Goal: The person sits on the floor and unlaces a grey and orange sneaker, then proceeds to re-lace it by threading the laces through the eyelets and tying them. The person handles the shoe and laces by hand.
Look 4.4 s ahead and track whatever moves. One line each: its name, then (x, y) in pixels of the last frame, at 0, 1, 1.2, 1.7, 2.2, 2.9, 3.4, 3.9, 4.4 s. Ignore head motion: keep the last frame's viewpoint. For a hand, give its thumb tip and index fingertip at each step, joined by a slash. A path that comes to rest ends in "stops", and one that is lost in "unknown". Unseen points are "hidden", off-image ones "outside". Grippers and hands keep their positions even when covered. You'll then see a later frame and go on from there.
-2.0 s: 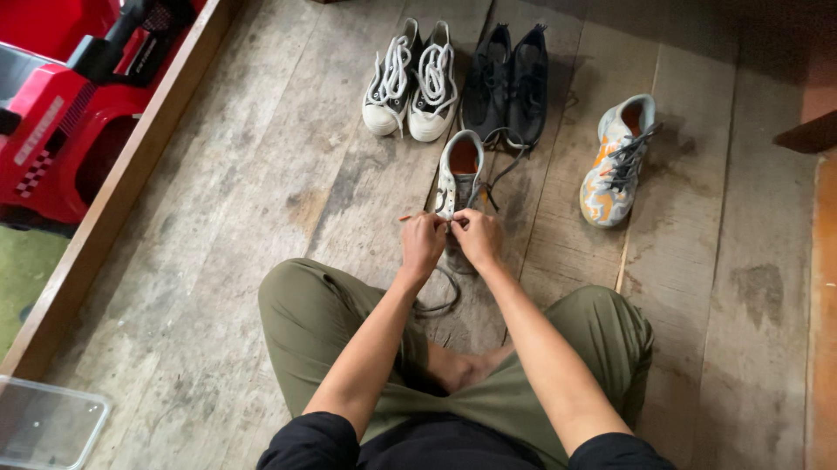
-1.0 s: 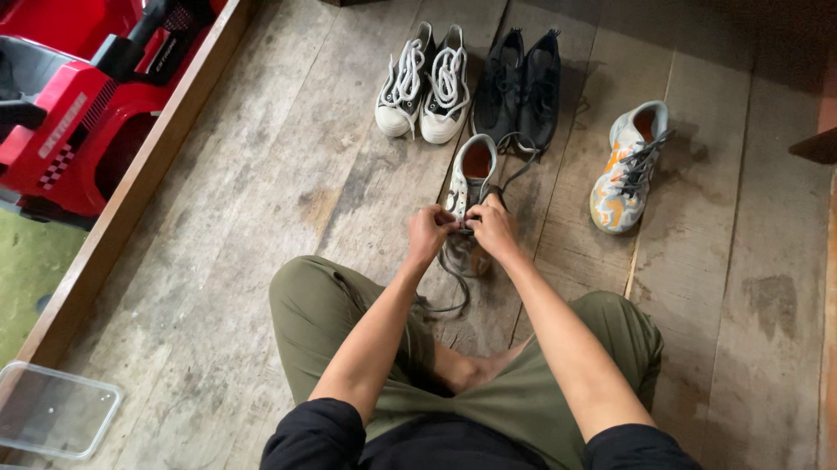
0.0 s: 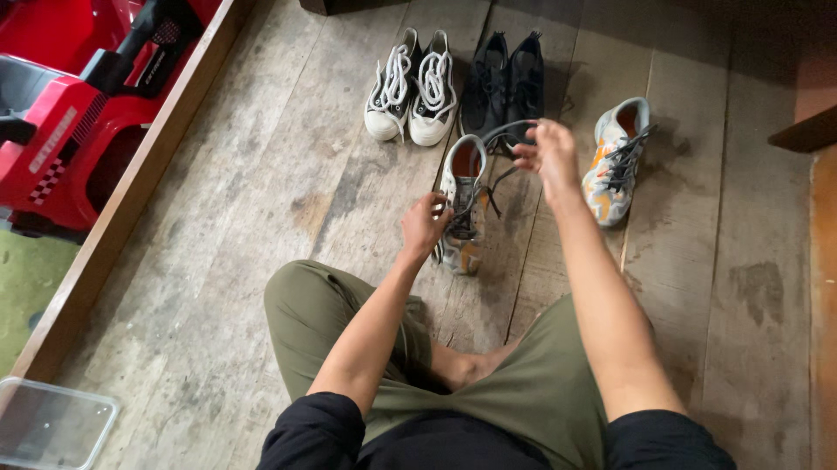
dark grey shoelace: (481, 176) (482, 194) (501, 174) (481, 194) (479, 197) (491, 206) (512, 194) (514, 222) (481, 204)
left hand: (451, 211)/(443, 201) (445, 221)/(440, 218) (445, 222)/(440, 220) (444, 231)/(440, 220) (458, 222)/(446, 212) (456, 208)/(454, 206) (459, 196)/(448, 181) (498, 238)/(498, 236) (482, 193)/(482, 180)
right hand: (538, 130)/(535, 127) (512, 142)/(509, 160) (564, 108)/(555, 125) (489, 193)/(488, 200) (476, 203)/(485, 205) (487, 210)/(490, 215) (570, 157)/(559, 158) (562, 155)/(545, 158) (482, 227)/(476, 228)

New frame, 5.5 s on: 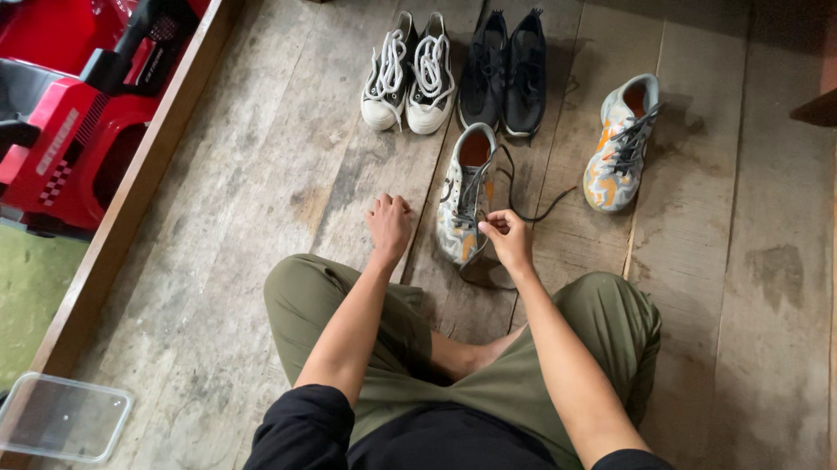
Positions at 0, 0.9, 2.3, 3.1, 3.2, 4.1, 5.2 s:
left hand: (407, 212)/(405, 208) (471, 211)/(474, 213) (474, 213)/(466, 203) (473, 220)/(467, 207) (472, 219)/(468, 208) stops

